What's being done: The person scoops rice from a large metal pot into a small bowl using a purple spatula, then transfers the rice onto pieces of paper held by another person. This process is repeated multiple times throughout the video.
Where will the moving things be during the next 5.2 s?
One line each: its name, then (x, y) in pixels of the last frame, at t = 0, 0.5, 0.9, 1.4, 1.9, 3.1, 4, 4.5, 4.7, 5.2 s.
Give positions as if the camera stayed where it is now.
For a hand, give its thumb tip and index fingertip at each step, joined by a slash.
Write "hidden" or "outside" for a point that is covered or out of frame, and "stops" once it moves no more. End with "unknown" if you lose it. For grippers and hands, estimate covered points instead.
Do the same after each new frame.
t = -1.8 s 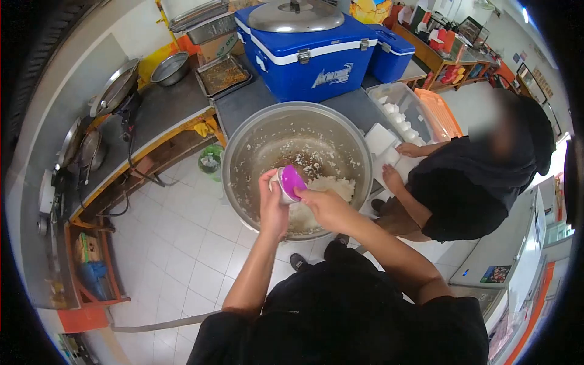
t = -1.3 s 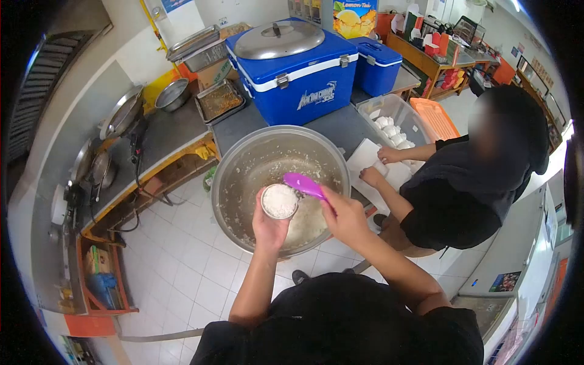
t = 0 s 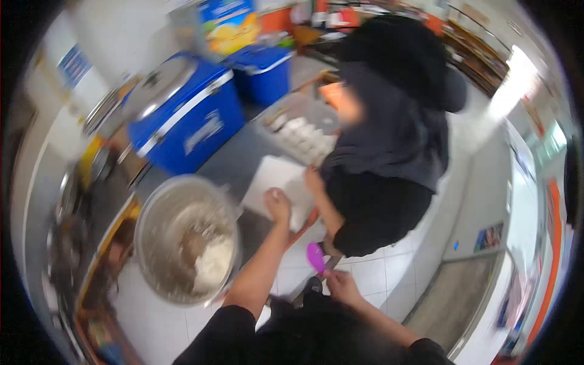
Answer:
small white bowl: (276, 195) (255, 167) (150, 287) hidden hidden (149, 266) (149, 281) (163, 276) (165, 274) (152, 275)
purple rice spatula: (317, 258) (311, 253) (262, 236) (190, 229) (187, 262) (153, 255) (209, 283) (165, 275) (166, 268) (158, 269)
left hand: (278, 191)/(275, 190) (242, 161)/(246, 157) (146, 280)/(147, 271) (231, 352)/(235, 354) (206, 336)/(212, 337) (142, 267)/(144, 256) (137, 282)/(141, 275) (153, 274)/(157, 268) (153, 271)/(159, 264) (143, 274)/(146, 266)
right hand: (325, 274)/(321, 279) (320, 265)/(317, 270) (274, 251)/(276, 253) (200, 236)/(202, 233) (191, 255)/(195, 254) (164, 258)/(172, 263) (214, 277)/(217, 276) (187, 290)/(173, 272) (189, 277)/(173, 259) (168, 276)/(169, 276)

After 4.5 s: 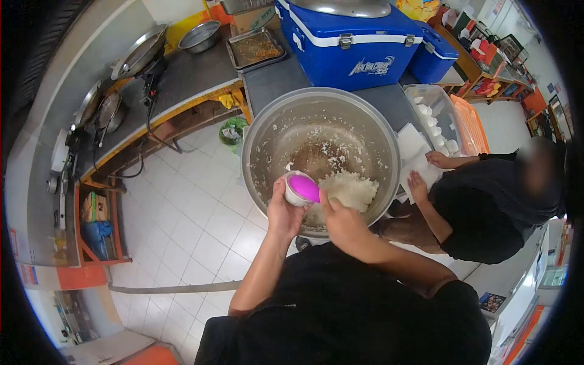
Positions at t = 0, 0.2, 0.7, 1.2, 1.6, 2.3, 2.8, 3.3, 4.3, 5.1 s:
small white bowl: (297, 190) (303, 188) (297, 184) (261, 184) (260, 184) (329, 176) (429, 165) (423, 150) (299, 191) (278, 179)
purple rice spatula: (306, 189) (315, 182) (308, 180) (292, 192) (341, 210) (366, 165) (456, 185) (465, 219) hidden (345, 184)
left hand: (282, 182)/(293, 176) (286, 177)/(299, 172) (284, 177)/(289, 168) (263, 190)/(248, 175) (263, 191)/(249, 177) (313, 165)/(325, 160) (418, 151)/(430, 152) (426, 158)/(423, 146) (314, 201)/(298, 180) (297, 184)/(273, 167)
right hand: (331, 218)/(324, 191) (344, 205)/(338, 177) (327, 194)/(318, 194) (307, 188)/(307, 187) (351, 207)/(347, 208) (375, 192)/(373, 165) (459, 202)/(451, 195) (466, 237)/(462, 225) (372, 184)/(371, 180) (363, 180)/(356, 180)

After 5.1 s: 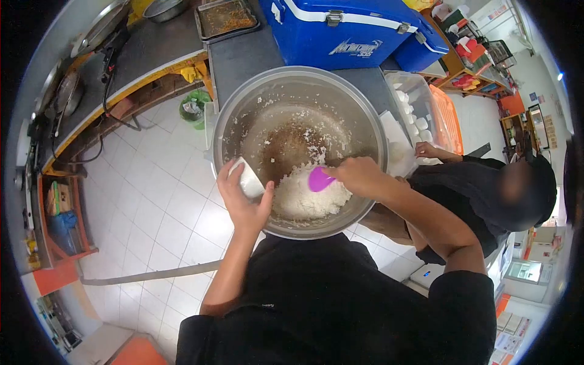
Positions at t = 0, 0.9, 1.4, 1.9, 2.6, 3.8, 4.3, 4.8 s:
small white bowl: (247, 179) (248, 183) (247, 186) (255, 187) (262, 186) (243, 194) (239, 195) (223, 211)
purple rice spatula: (320, 179) (336, 162) (336, 172) (335, 189) (331, 197) (298, 192) (289, 111) (296, 148)
left hand: (269, 183)/(241, 165) (269, 188)/(246, 170) (269, 194)/(244, 175) (276, 197)/(254, 173) (279, 196)/(262, 173) (263, 198)/(238, 183) (261, 197)/(233, 182) (246, 206)/(213, 197)
right hand: (341, 177)/(333, 175) (355, 160)/(359, 156) (352, 170)/(354, 167) (348, 186)/(349, 183) (344, 194)/(346, 192) (311, 189)/(315, 187) (300, 122)/(300, 116) (309, 146)/(306, 146)

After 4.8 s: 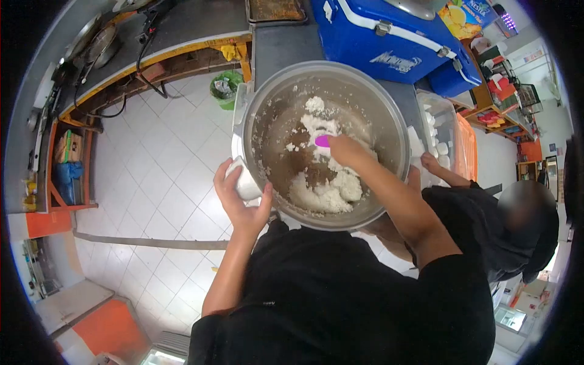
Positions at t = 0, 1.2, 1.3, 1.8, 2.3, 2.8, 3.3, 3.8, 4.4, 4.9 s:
small white bowl: (245, 181) (281, 161) (285, 161) (316, 159) (303, 163) (259, 157) (276, 172) (320, 166) (366, 168) (427, 172)
purple rice spatula: (323, 141) (334, 179) (338, 177) (346, 133) (323, 151) (299, 172) (325, 177) (339, 165) (372, 162) (434, 205)
left hand: (269, 182)/(240, 165) (299, 171)/(281, 150) (304, 169)/(287, 146) (300, 148)/(322, 141) (296, 148)/(306, 139) (229, 143)/(252, 137) (264, 170)/(272, 150) (304, 146)/(313, 143) (352, 148)/(364, 150) (425, 161)/(430, 156)
right hand: (336, 142)/(333, 142) (340, 181)/(344, 181) (343, 179)/(346, 180) (370, 155)/(371, 156) (337, 171)/(337, 176) (319, 173)/(319, 174) (343, 192)/(335, 182) (359, 195)/(359, 166) (373, 182)/(369, 181) (432, 225)/(441, 209)

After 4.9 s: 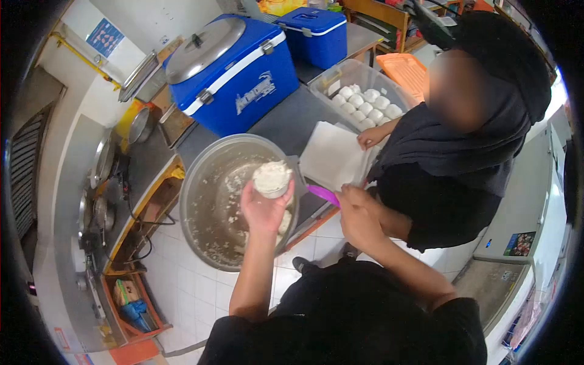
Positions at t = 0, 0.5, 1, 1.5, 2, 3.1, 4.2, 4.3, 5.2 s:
small white bowl: (272, 181) (330, 140) (218, 184) (173, 241) (175, 240) (176, 248) (198, 228) (191, 228) (182, 243)
purple rice spatula: (323, 193) (372, 222) (242, 214) (239, 245) (221, 180) (252, 212) (190, 201) (201, 219) (255, 247)
left hand: (249, 181)/(267, 165) (340, 140)/(331, 132) (186, 214)/(207, 171) (186, 243)/(171, 235) (187, 242)/(175, 233) (187, 248)/(176, 241) (188, 231)/(197, 215) (183, 233)/(188, 217) (177, 249)/(175, 237)
right hand: (343, 210)/(336, 189) (379, 243)/(381, 229) (273, 228)/(259, 209) (245, 227)/(248, 227) (228, 196)/(235, 198) (257, 214)/(263, 213) (206, 212)/(208, 207) (215, 226)/(221, 231) (260, 241)/(263, 237)

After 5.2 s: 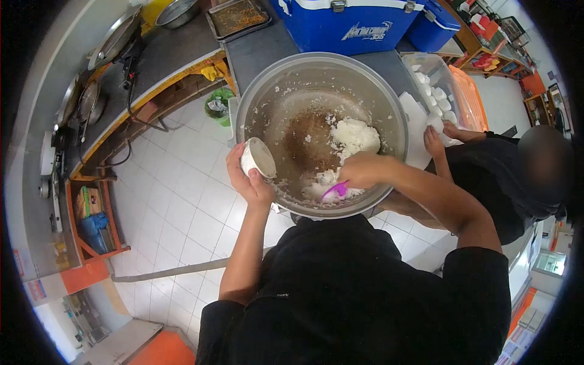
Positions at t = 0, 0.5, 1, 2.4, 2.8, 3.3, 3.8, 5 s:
small white bowl: (258, 159) (315, 158) (379, 145) (272, 158) (276, 158) (264, 163) (246, 166) (320, 155)
purple rice spatula: (336, 190) (330, 153) (386, 146) (384, 124) (348, 143) (336, 151) (318, 170) (334, 136)
left hand: (252, 168)/(242, 147) (298, 146)/(308, 141) (364, 137)/(371, 124) (286, 164)/(272, 143) (296, 164)/(276, 146) (286, 166)/(263, 152) (268, 166)/(241, 156) (301, 139)/(323, 136)
right hand: (349, 185)/(350, 181) (349, 184)/(348, 158) (393, 171)/(387, 156) (399, 141)/(397, 138) (362, 152)/(363, 154) (347, 163)/(350, 162) (335, 171)/(337, 172) (360, 137)/(363, 138)

